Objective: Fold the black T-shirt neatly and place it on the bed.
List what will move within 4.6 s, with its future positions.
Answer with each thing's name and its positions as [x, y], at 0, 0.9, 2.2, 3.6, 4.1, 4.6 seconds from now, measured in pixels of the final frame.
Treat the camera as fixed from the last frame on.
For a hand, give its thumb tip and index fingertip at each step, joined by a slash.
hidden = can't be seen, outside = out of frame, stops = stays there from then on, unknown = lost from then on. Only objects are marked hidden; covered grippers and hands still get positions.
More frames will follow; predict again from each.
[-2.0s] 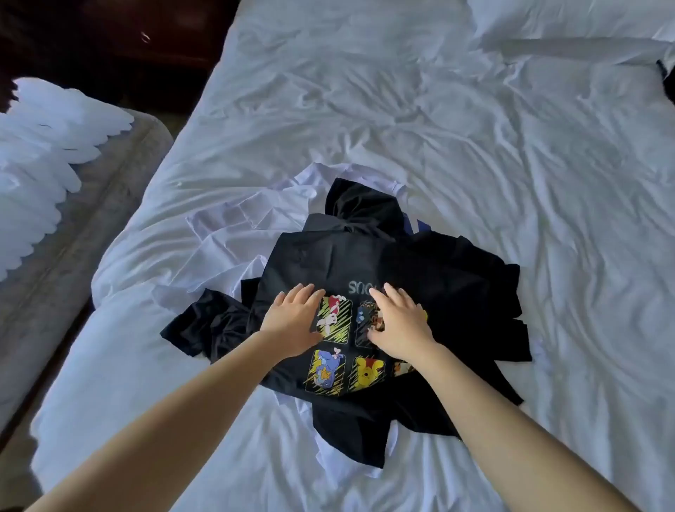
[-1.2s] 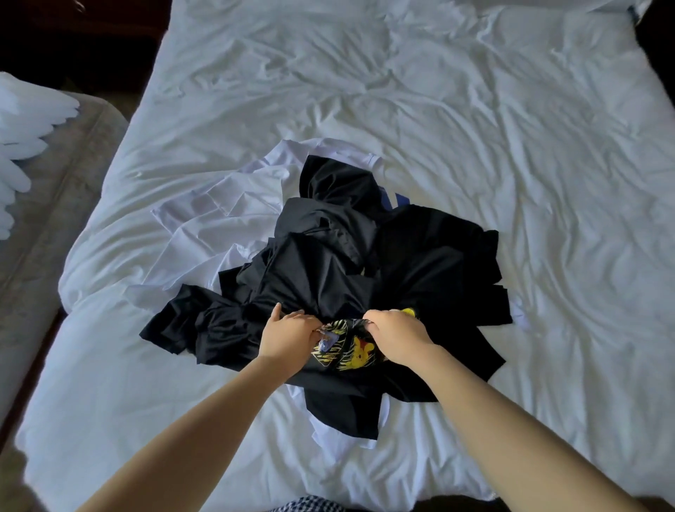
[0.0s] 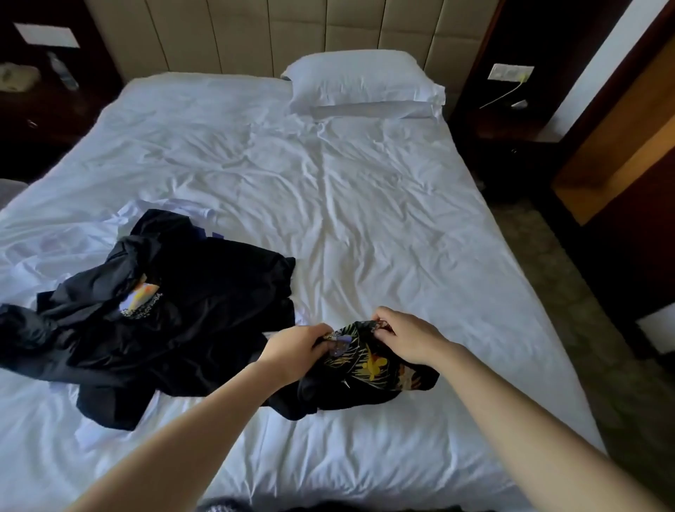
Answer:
black T-shirt with cartoon grid print: [353, 375] [353, 387] [344, 419] [331, 400] [333, 412] [335, 422]
left hand: [332, 337]/[333, 333] [335, 363]/[335, 350] [306, 397]/[308, 401] [294, 387]/[293, 384] [296, 444]/[288, 415] [288, 432]/[291, 425]
right hand: [375, 327]/[374, 323] [374, 350]/[370, 337] [365, 394]/[362, 390] [352, 371]/[348, 360] [355, 433]/[357, 416] [373, 414]/[370, 409]

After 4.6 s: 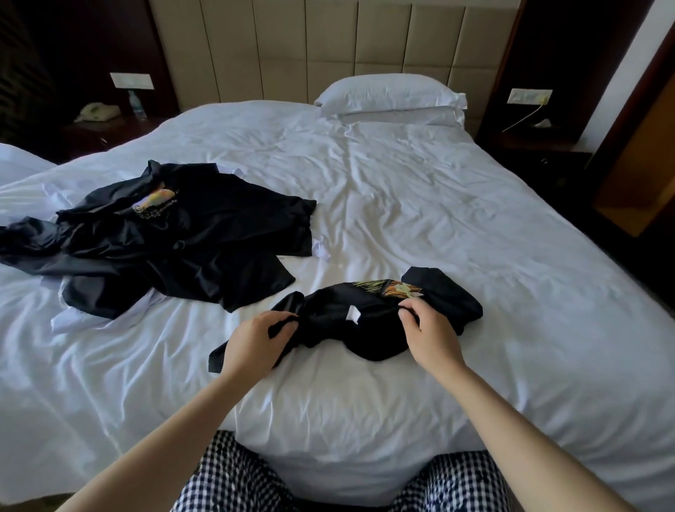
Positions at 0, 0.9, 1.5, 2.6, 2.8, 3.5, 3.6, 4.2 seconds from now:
black T-shirt with cartoon grid print: [353, 317] [351, 328] [352, 335] [354, 320] [362, 300] [437, 236] [419, 226] [427, 52]
left hand: [293, 322]/[297, 319] [300, 323]/[296, 319] [283, 339]/[275, 322] [297, 257]/[297, 260] [309, 191]/[308, 196] [385, 56]/[382, 63] [382, 81]/[380, 88] outside
right hand: [403, 308]/[399, 307] [388, 330]/[392, 331] [394, 383]/[408, 358] [465, 262]/[465, 265] [493, 199]/[491, 206] [523, 69]/[516, 80] [497, 92]/[492, 104] outside

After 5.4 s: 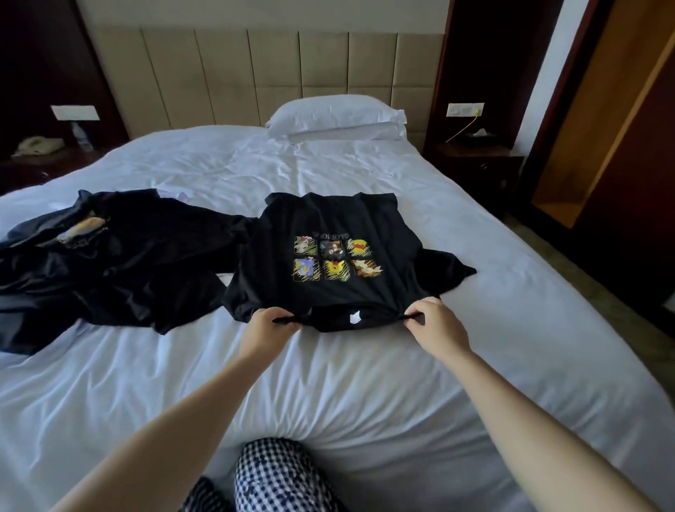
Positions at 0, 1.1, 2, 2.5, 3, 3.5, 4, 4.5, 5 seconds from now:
black T-shirt with cartoon grid print: [337, 262] [333, 274] [340, 267] [342, 264] [347, 265] [345, 266] [322, 263] [297, 266] [288, 269]
left hand: [298, 326]/[294, 322] [250, 326]/[260, 316] [243, 304]/[236, 285] [244, 268]/[234, 266] [254, 290]/[236, 312] [260, 309]/[246, 297] [211, 273]/[198, 278] [140, 296]/[133, 304] [139, 295]/[131, 315]
right hand: [409, 319]/[405, 316] [333, 304]/[324, 304] [256, 283]/[256, 273] [266, 255]/[257, 251] [271, 273]/[285, 276] [263, 290]/[268, 286] [202, 235]/[200, 230] [169, 255]/[170, 254] [185, 257]/[187, 258]

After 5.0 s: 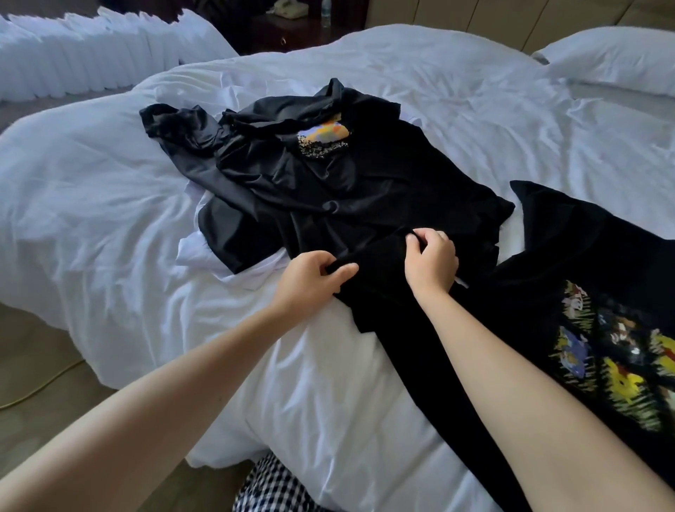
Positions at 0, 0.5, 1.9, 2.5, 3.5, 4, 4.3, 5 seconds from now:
black T-shirt with cartoon grid print: [570, 348] [604, 381] outside [656, 417] outside outside [651, 410] [568, 353]
left hand: [353, 265]/[333, 282] [361, 282]/[341, 254] outside outside outside outside [538, 392]/[538, 414] [413, 380]/[403, 401]
right hand: [415, 233]/[414, 232] [414, 275]/[419, 249] outside outside outside outside [543, 275]/[512, 286] [402, 295]/[363, 286]

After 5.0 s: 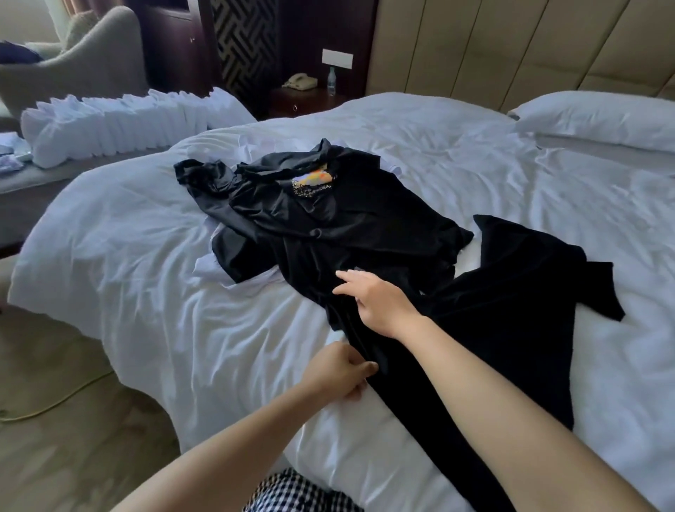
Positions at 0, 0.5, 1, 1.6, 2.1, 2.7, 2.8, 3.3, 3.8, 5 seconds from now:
black T-shirt with cartoon grid print: [490, 338] [485, 353] [497, 357] [491, 392] [476, 438] [492, 452] [492, 452] [485, 393] [489, 359] [486, 346]
left hand: [371, 363]/[363, 381] [398, 413]/[418, 387] [399, 399]/[414, 385] [378, 415]/[391, 415] [357, 461]/[372, 454] [449, 435]/[461, 428] [476, 415]/[485, 407] [533, 329]/[540, 321] [538, 316]/[539, 303] [476, 282]/[469, 261]
right hand: [365, 297]/[335, 290] [472, 407]/[456, 392] [480, 502]/[484, 431] outside outside [538, 466]/[524, 432] [554, 437]/[540, 406] [594, 344]/[581, 325] [597, 317]/[579, 305] [490, 252]/[480, 236]

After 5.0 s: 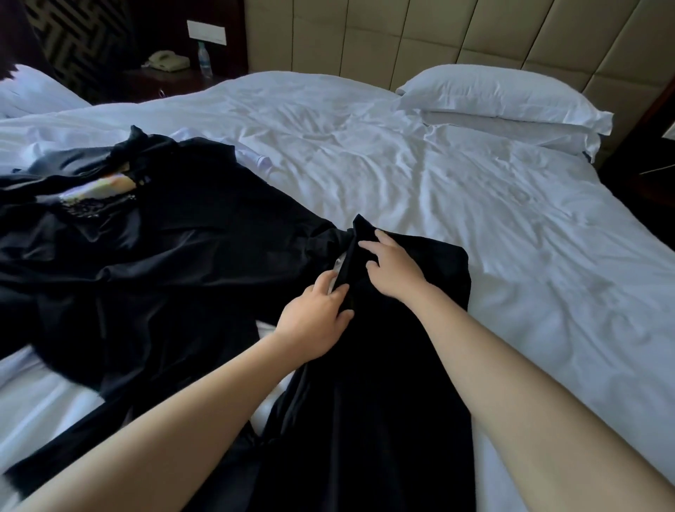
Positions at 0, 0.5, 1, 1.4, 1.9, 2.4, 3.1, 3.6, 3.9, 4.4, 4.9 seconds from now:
black T-shirt with cartoon grid print: [380, 380] outside outside outside outside outside outside outside stops
left hand: [353, 305]/[346, 276] [208, 435]/[215, 376] [97, 507]/[92, 430] [29, 496]/[67, 426] [83, 468]/[68, 473] [174, 491]/[180, 511] outside outside outside outside outside
right hand: [372, 259]/[360, 239] [275, 438]/[261, 402] outside/[178, 487] outside/[157, 464] outside/[191, 489] outside outside outside outside outside outside

